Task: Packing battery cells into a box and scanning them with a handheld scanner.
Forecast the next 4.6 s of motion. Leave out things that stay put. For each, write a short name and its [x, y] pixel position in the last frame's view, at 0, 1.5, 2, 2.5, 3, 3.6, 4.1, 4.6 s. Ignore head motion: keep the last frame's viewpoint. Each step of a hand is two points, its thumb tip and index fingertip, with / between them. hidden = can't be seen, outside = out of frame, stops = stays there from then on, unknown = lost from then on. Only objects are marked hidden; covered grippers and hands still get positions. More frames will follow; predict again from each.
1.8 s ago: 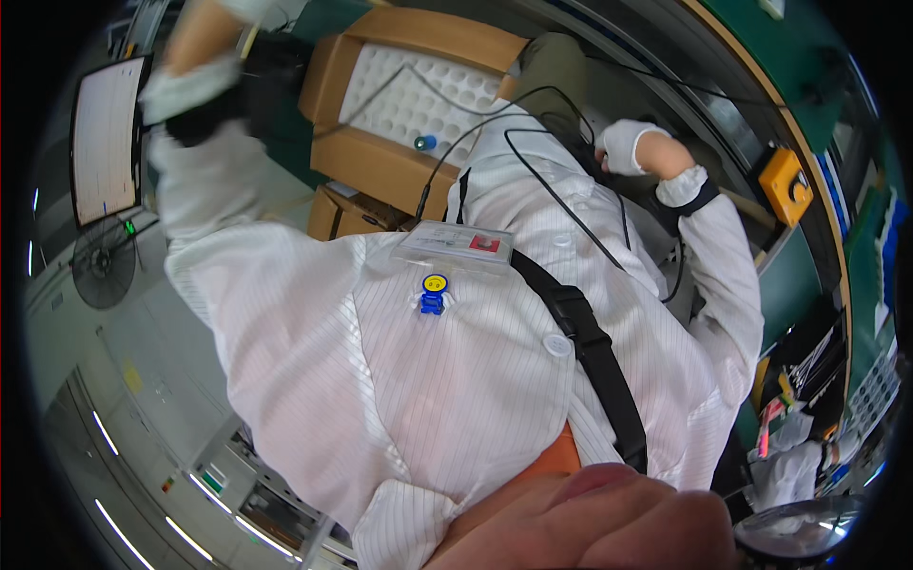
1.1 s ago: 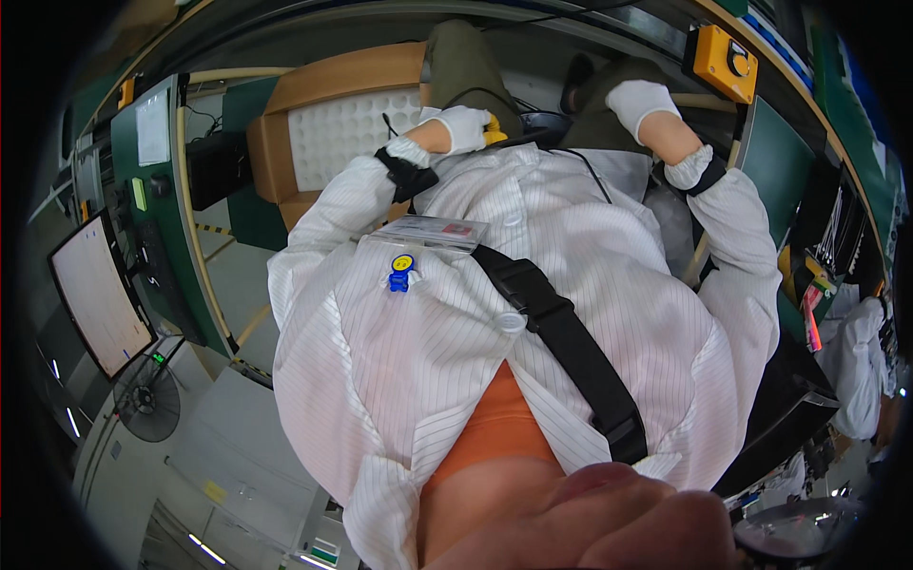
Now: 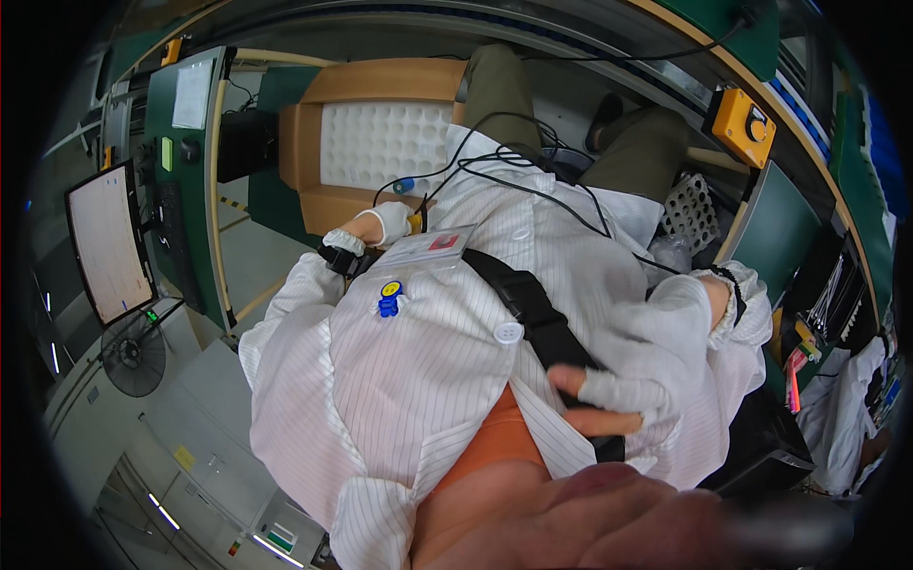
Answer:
blue cylindrical battery cell: [405, 185] [405, 185] [405, 185] [405, 185] [405, 186] [405, 187] [382, 174] [430, 148]
black handheld barcode scanner: [753, 14] [753, 14] [753, 14] [753, 14] [753, 14] outside [705, 56] [660, 81]
left hand: [409, 226]/[407, 225] outside [288, 49]/[300, 39] [93, 214]/[93, 190] [398, 173]/[401, 171] [404, 188]/[402, 187] [392, 177]/[374, 173] [443, 151]/[432, 153]
right hand: [589, 379]/[576, 404] [625, 317]/[623, 316] [605, 318]/[586, 305] [597, 122]/[596, 117] [786, 39]/[800, 28] outside [689, 62]/[684, 28] [639, 93]/[634, 69]

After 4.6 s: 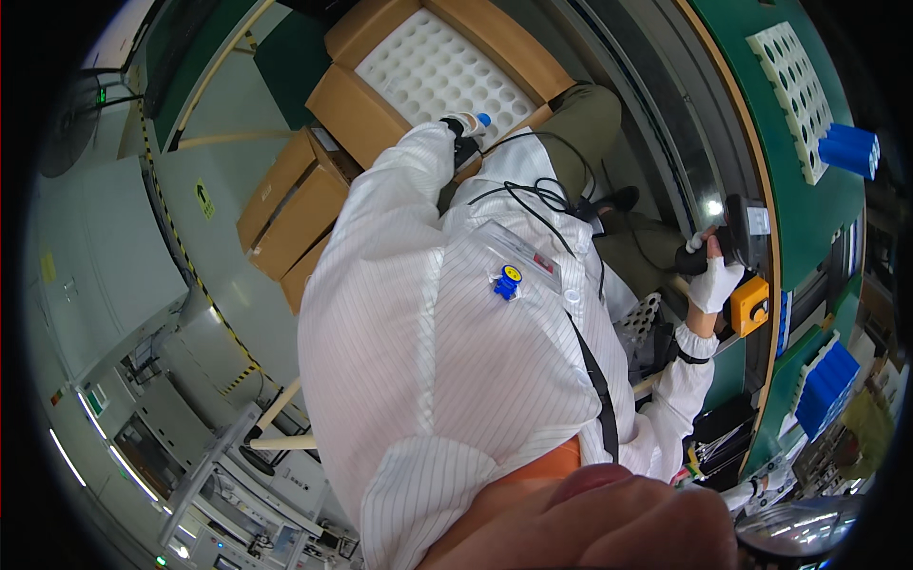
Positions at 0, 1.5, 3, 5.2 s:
blue cylindrical battery cell: [481, 121] [735, 163] [849, 159] [839, 162]
black handheld barcode scanner: [728, 239] [749, 238] [813, 259] [826, 211]
left hand: [485, 131]/[472, 124] [714, 164]/[738, 139] [835, 171]/[830, 133] [415, 184]/[426, 180]
right hand: [711, 236]/[720, 220] [720, 250]/[714, 247] [797, 248]/[799, 244] [567, 100]/[533, 81]

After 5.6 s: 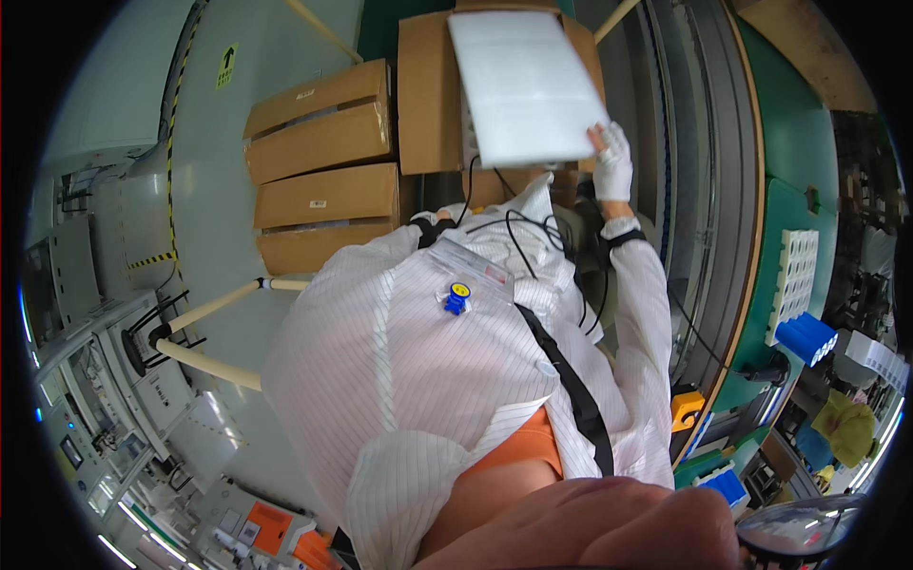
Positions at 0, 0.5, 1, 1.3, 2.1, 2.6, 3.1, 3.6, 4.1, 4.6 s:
white foam sheet: [525, 85] [528, 67] stops
cardboard box with foam insert: [492, 103] [492, 103] [492, 103] [514, 89] [501, 77] [515, 90] [508, 116] [506, 118] [496, 127] [492, 117]
left hand: [458, 197]/[465, 196] [450, 195]/[458, 196] [472, 175]/[482, 177] [474, 132]/[498, 140] [500, 150]/[498, 123] [427, 130]/[400, 128] [411, 163]/[389, 163] [469, 26]/[439, 27] [456, 52]/[456, 42] [449, 135]/[425, 117]
right hand: [602, 152]/[588, 130] [565, 182]/[561, 165] [581, 258]/[581, 246] [655, 319]/[655, 320] [580, 153]/[578, 155] [574, 149]/[576, 153] [579, 182]/[574, 181] [578, 194]/[587, 193] [577, 186]/[582, 188] [581, 189]/[577, 146]

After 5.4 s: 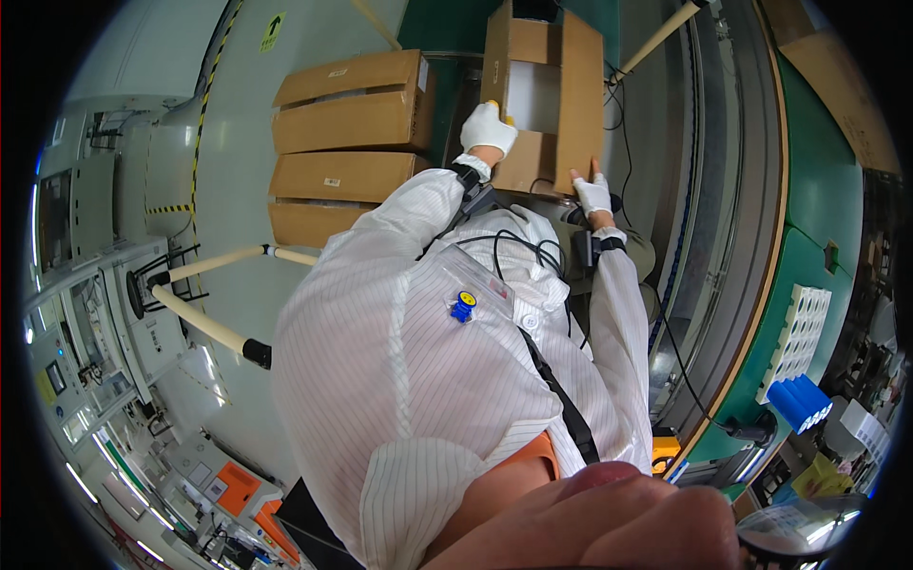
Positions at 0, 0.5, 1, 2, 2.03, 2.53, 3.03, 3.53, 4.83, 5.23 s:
cardboard box with foam insert: [542, 105] [534, 114] [537, 108] [554, 114] [551, 111] [532, 94] [543, 81] [579, 83] [867, 147] [856, 145]
left hand: [509, 123]/[496, 119] [503, 173]/[467, 161] [500, 181]/[486, 171] [468, 145]/[472, 145] [474, 138]/[478, 143] [481, 124]/[494, 146] [474, 122]/[477, 121] [453, 136]/[466, 122] unknown
right hand: [571, 173]/[594, 159] [547, 183]/[583, 183] [527, 195]/[547, 172] [581, 175]/[600, 180] [587, 176]/[604, 181] [579, 155]/[593, 153] [596, 146]/[617, 142] [555, 244]/[596, 227] unknown

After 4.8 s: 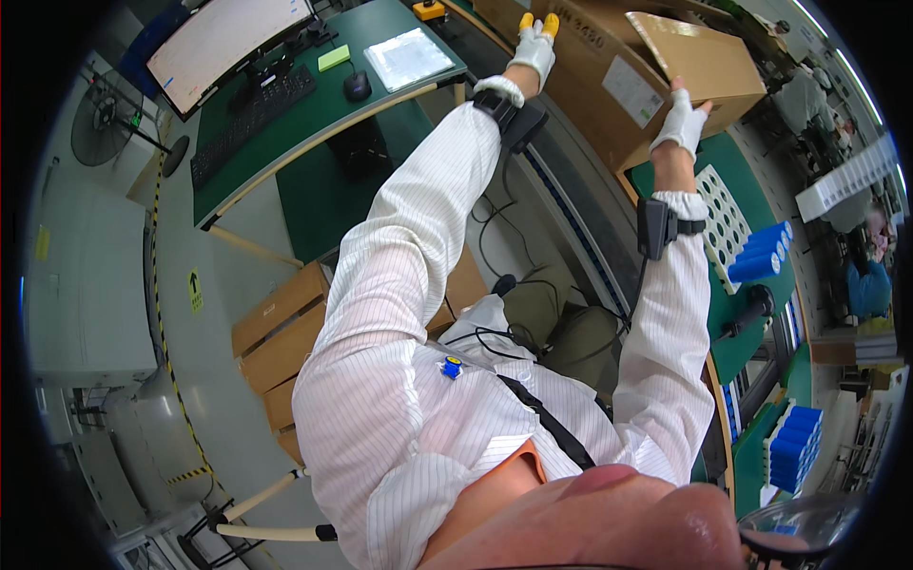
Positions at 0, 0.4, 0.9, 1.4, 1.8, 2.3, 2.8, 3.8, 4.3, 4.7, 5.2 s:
cardboard box with foam insert: [649, 71] [642, 80] [600, 27] [586, 8] hidden hidden hidden hidden hidden hidden hidden
taped cardboard box: [459, 285] [459, 285] [446, 248] [439, 253] [431, 261] [455, 244] [458, 224] [576, 404] [647, 309] [659, 92] [618, 44]
left hand: [558, 45]/[542, 16] [421, 233]/[413, 237] [439, 319]/[434, 319] [427, 324]/[417, 327] [416, 333]/[406, 343] [428, 322]/[426, 325] [408, 262]/[393, 259] [388, 188]/[371, 172] [421, 68]/[418, 49] [554, 24]/[522, 16] [468, 142]/[466, 137]
right hand: [674, 75]/[706, 98] [696, 72]/[707, 75] [635, 23]/[663, 30] [517, 83]/[507, 75] [478, 300]/[489, 308] [486, 298]/[494, 299] [493, 264]/[498, 269] [558, 351]/[560, 320] [625, 317]/[647, 273] [658, 124]/[695, 111] [626, 50]/[653, 37]

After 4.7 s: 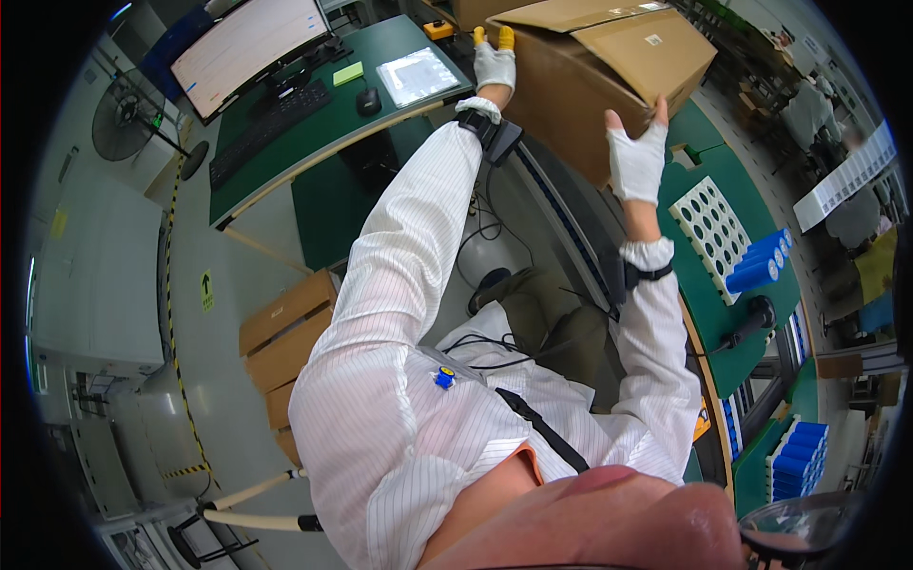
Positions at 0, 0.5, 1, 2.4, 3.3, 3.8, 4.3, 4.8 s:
taped cardboard box: [599, 78] [570, 43] [545, 17] [512, 82] [512, 82] [512, 82] hidden hidden
green platform cart with cream tube handle: [264, 489] [264, 489] [264, 489] [343, 463] [289, 464] [272, 458] [278, 455] [271, 437]
left hand: [509, 34]/[479, 30] [441, 161]/[440, 156] [332, 295]/[329, 294] [268, 509]/[260, 506] [205, 512]/[205, 520] [194, 506]/[190, 514] [195, 498]/[196, 508] [188, 475]/[188, 485]
right hand: [617, 116]/[654, 97] [586, 49]/[612, 32] [540, 15]/[564, 0] [366, 360]/[362, 358] [437, 284]/[435, 286] [456, 292]/[455, 289] [455, 307]/[457, 304] [449, 340]/[448, 337]

